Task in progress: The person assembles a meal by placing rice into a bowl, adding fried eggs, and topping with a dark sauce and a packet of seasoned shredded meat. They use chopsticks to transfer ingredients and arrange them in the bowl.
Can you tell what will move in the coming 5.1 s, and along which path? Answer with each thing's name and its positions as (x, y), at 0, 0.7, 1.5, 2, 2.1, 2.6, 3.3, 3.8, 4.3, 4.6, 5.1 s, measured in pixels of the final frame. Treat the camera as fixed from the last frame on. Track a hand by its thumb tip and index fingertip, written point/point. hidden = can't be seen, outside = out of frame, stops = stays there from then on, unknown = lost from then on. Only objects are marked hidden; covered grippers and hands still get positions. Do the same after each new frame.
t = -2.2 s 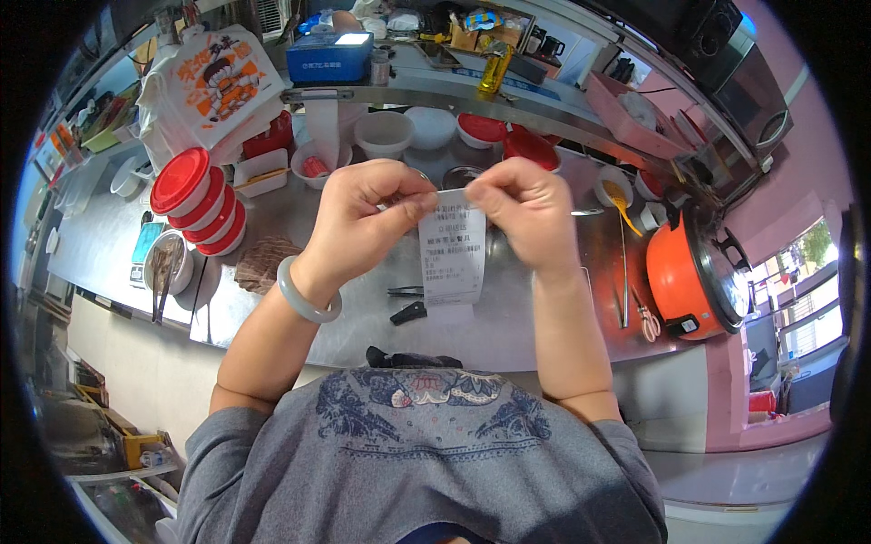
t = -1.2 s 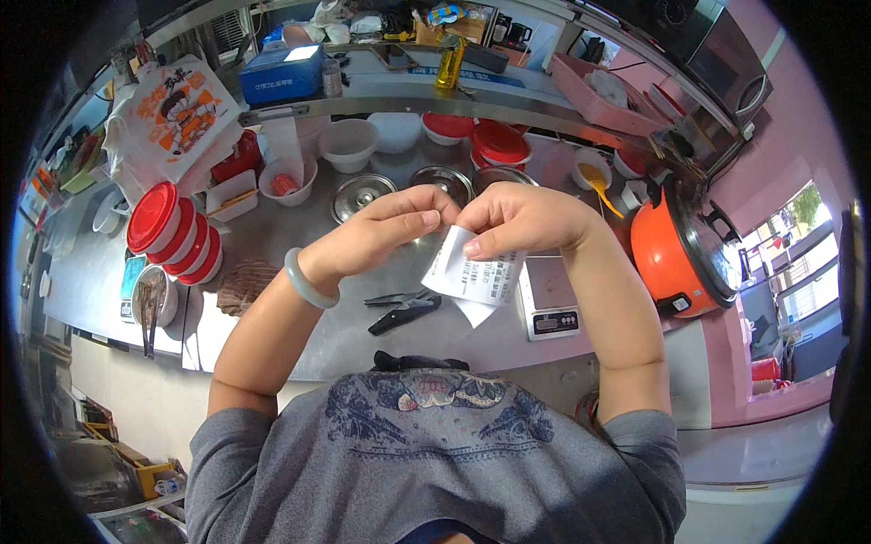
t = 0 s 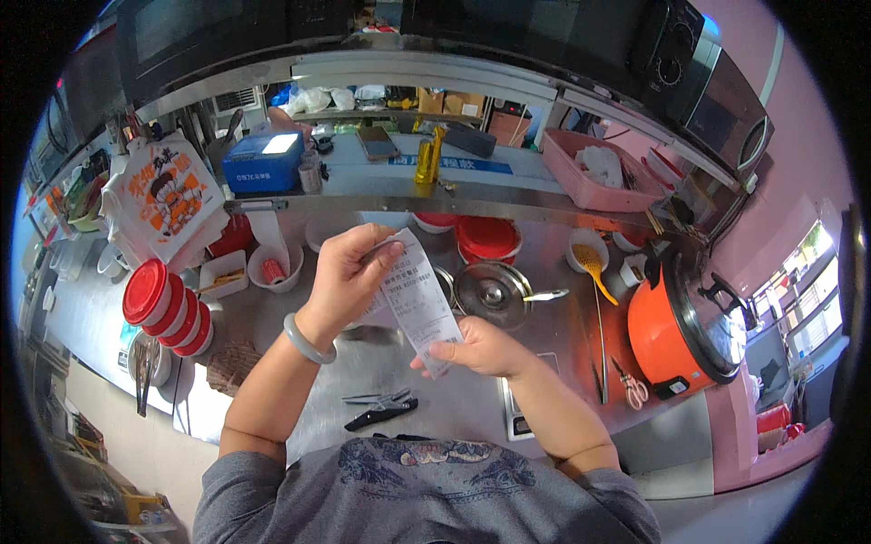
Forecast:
printed order receipt: (419, 299) (410, 121) (411, 90) (411, 90) (411, 90) (411, 90) hidden hidden hidden hidden hidden
long printed receipt: (373, 307) (319, 291) (363, 325) (353, 332) (345, 335) (361, 300) (395, 292) (491, 415) (577, 499) (641, 489) hidden
left hand: (397, 252)/(397, 248) (286, 259)/(293, 251) (353, 328)/(340, 285) (355, 345)/(390, 347) (344, 334)/(360, 315) (312, 245)/(315, 219) (345, 192)/(399, 177) (511, 401)/(530, 386) (563, 491)/(589, 470) (535, 491)/(544, 478) (473, 502)/(476, 496)
right hand: (430, 349)/(415, 345) (395, 167)/(389, 160) (362, 331)/(361, 319) (351, 325)/(359, 321) (353, 332)/(361, 332) (404, 345)/(414, 351) (418, 364)/(413, 342) (518, 388)/(496, 369) (599, 493)/(585, 491) (650, 495)/(641, 492) (618, 487)/(619, 486)

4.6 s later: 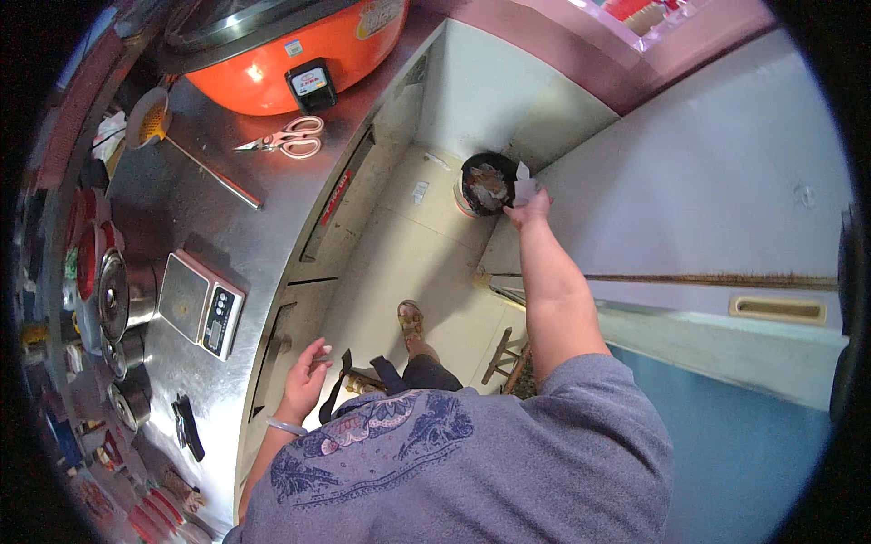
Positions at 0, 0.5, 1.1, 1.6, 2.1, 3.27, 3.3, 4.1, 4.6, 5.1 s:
red plastic lid: (141, 529) (141, 529) (141, 529) (140, 530) (179, 442) (165, 451) stops
white plastic bowl: (148, 518) (148, 518) (148, 518) (149, 527) (186, 442) (169, 452) stops
black stapler: (186, 426) (186, 426) (186, 426) (179, 430) (146, 428) stops
left hand: (324, 367)/(321, 341) (299, 423)/(300, 412) (170, 542)/(171, 535) outside/(154, 541) (192, 464)/(188, 452) unknown
right hand: (542, 186)/(532, 187) (487, 211)/(487, 209) (263, 418)/(269, 414) (204, 414)/(187, 404) (182, 413)/(182, 397) unknown

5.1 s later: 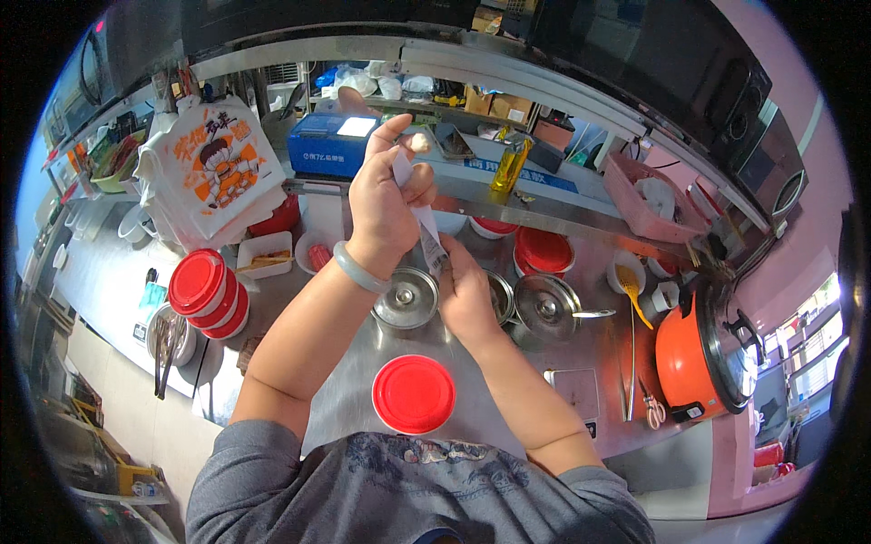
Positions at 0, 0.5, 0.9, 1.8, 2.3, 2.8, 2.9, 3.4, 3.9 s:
printed order receipt: (421, 218) (474, 125) (469, 119) stops
red plastic lid: (414, 393) (414, 393) (414, 393) (414, 393) (420, 391) (376, 363) (319, 344) (301, 363) (303, 356)
left hand: (394, 148)/(407, 116) (328, 187)/(361, 159) (304, 238)/(363, 205) (324, 363)/(343, 345) (390, 393)/(378, 376) (330, 387)/(315, 359) (294, 382)/(285, 359) (292, 388)/(302, 378) (298, 384)/(307, 373)
right hand: (444, 271)/(438, 236) (456, 172)/(454, 166) (461, 184)/(478, 158) (453, 387)/(452, 369) (447, 407)/(463, 390) (463, 400)/(459, 383) (487, 390)/(484, 376) outside (443, 537)/(432, 528)

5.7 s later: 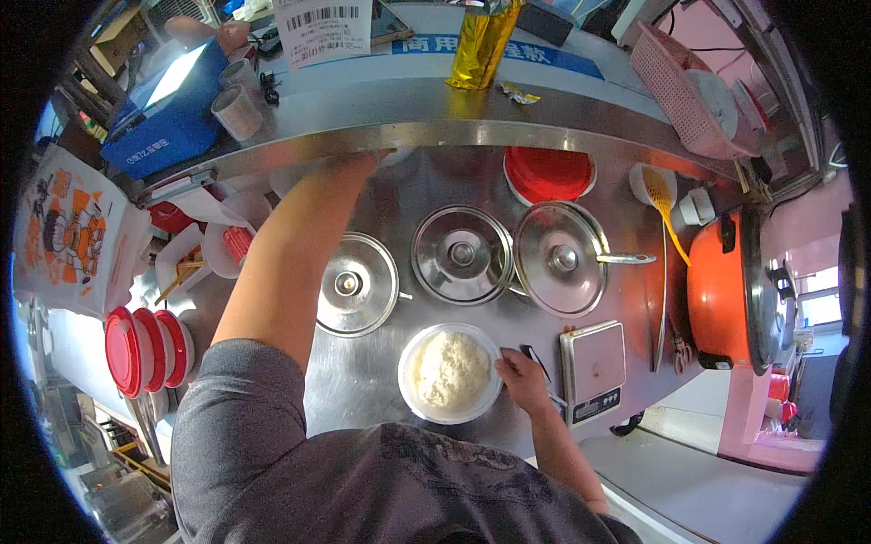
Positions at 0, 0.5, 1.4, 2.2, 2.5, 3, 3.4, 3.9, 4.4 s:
white plastic bowl: (450, 373) (436, 381) (436, 371) (419, 396) (417, 397) (430, 438) (489, 253) (452, 135) (467, 135)
clear plastic lid: hidden (421, 176) (435, 367) (418, 401) stops
portion of white rice: (450, 371) (435, 380) (437, 367) hidden hidden hidden (415, 399) stops
left hand: (387, 147)/(384, 141) (394, 213)/(400, 198) (386, 350)/(380, 347) (368, 403)/(371, 396) (376, 395)/(366, 371) (387, 444)/(374, 408) (367, 426)/(364, 395) (311, 439)/(312, 420) (320, 198)/(316, 187)
right hand: (496, 362)/(495, 354) (480, 363)/(480, 348) (485, 349)/(484, 333) (472, 407)/(466, 404) (458, 394)/(462, 371) (481, 423)/(476, 398) (533, 278)/(527, 263) (462, 114)/(466, 102) (497, 352)/(483, 330)

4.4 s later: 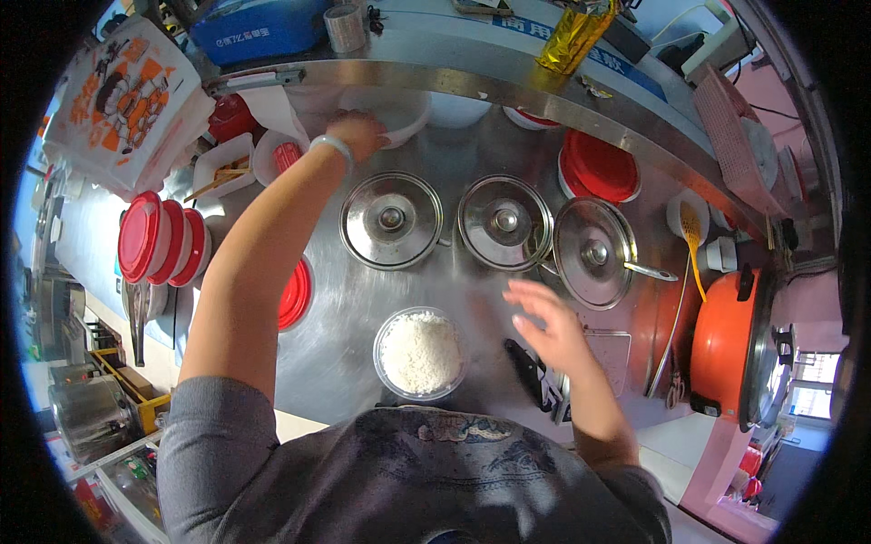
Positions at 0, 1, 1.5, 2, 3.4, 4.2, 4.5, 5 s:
clear plastic lid: (419, 354) hidden hidden (417, 349) (431, 347) (429, 354) (430, 354) (419, 375)
deep white plastic bowl: (386, 117) (430, 397) (425, 347) (419, 344) (430, 351) (429, 357) (430, 356) (421, 356)
left hand: (382, 138)/(380, 128) (369, 341)/(378, 327) (369, 323)/(370, 314) (371, 332)/(373, 329) (386, 330)/(394, 310) (383, 335)/(391, 313) (390, 333)/(389, 307) (398, 366)/(402, 328)
right hand: (518, 318)/(510, 293) (524, 377)/(523, 335) (480, 351)/(483, 334) (462, 349)/(466, 334) (475, 360)/(480, 342) (468, 358)/(481, 333) (471, 354)/(486, 329) (486, 358)/(476, 342)

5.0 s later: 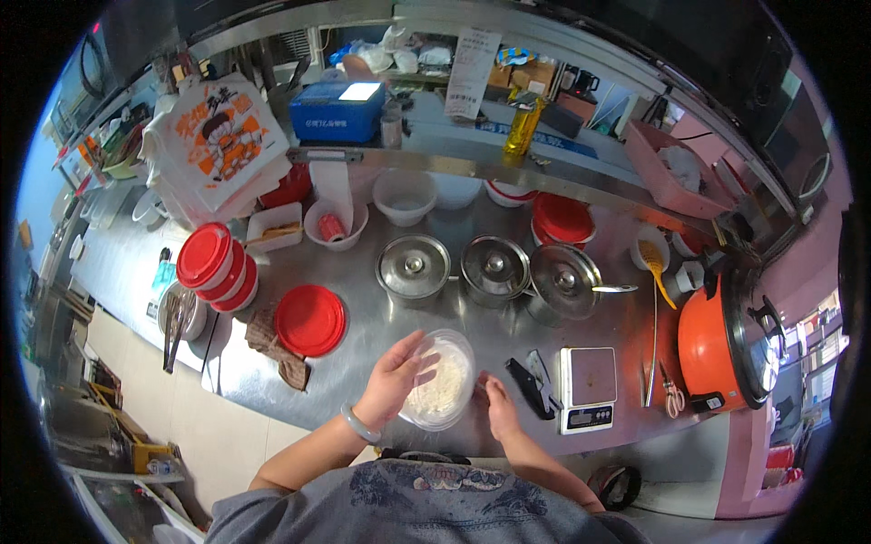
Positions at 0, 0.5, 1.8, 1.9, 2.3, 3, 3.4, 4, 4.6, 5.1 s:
clear plastic lid: (438, 374) (356, 314) (324, 333) stops
deep white plastic bowl: (435, 385) (415, 376) (463, 361) stops
portion of white rice: (437, 382) (417, 376) (464, 362) (464, 362) (464, 362) (464, 362) (464, 362) (464, 362) (464, 362) hidden
red plastic lid: (562, 216) (562, 216) (562, 216) (562, 216) (562, 216) (562, 216) (562, 216) (549, 215) (623, 372) (631, 382)
left hand: (423, 360)/(425, 336) (339, 351)/(354, 323) (436, 428)/(464, 381) (427, 427)/(462, 379) (449, 387)/(510, 386) (636, 526)/(661, 483) (594, 358)/(597, 338) (520, 210)/(521, 217) (609, 290)/(609, 283) (534, 207)/(532, 211)
right hand: (491, 380)/(482, 372) (453, 387)/(450, 381) (478, 413)/(470, 404) (475, 411)/(468, 411) (515, 430)/(510, 429) (645, 509)/(641, 507) (649, 480)/(647, 469) (633, 400)/(625, 390) (654, 380)/(651, 362) (647, 398)/(661, 384)

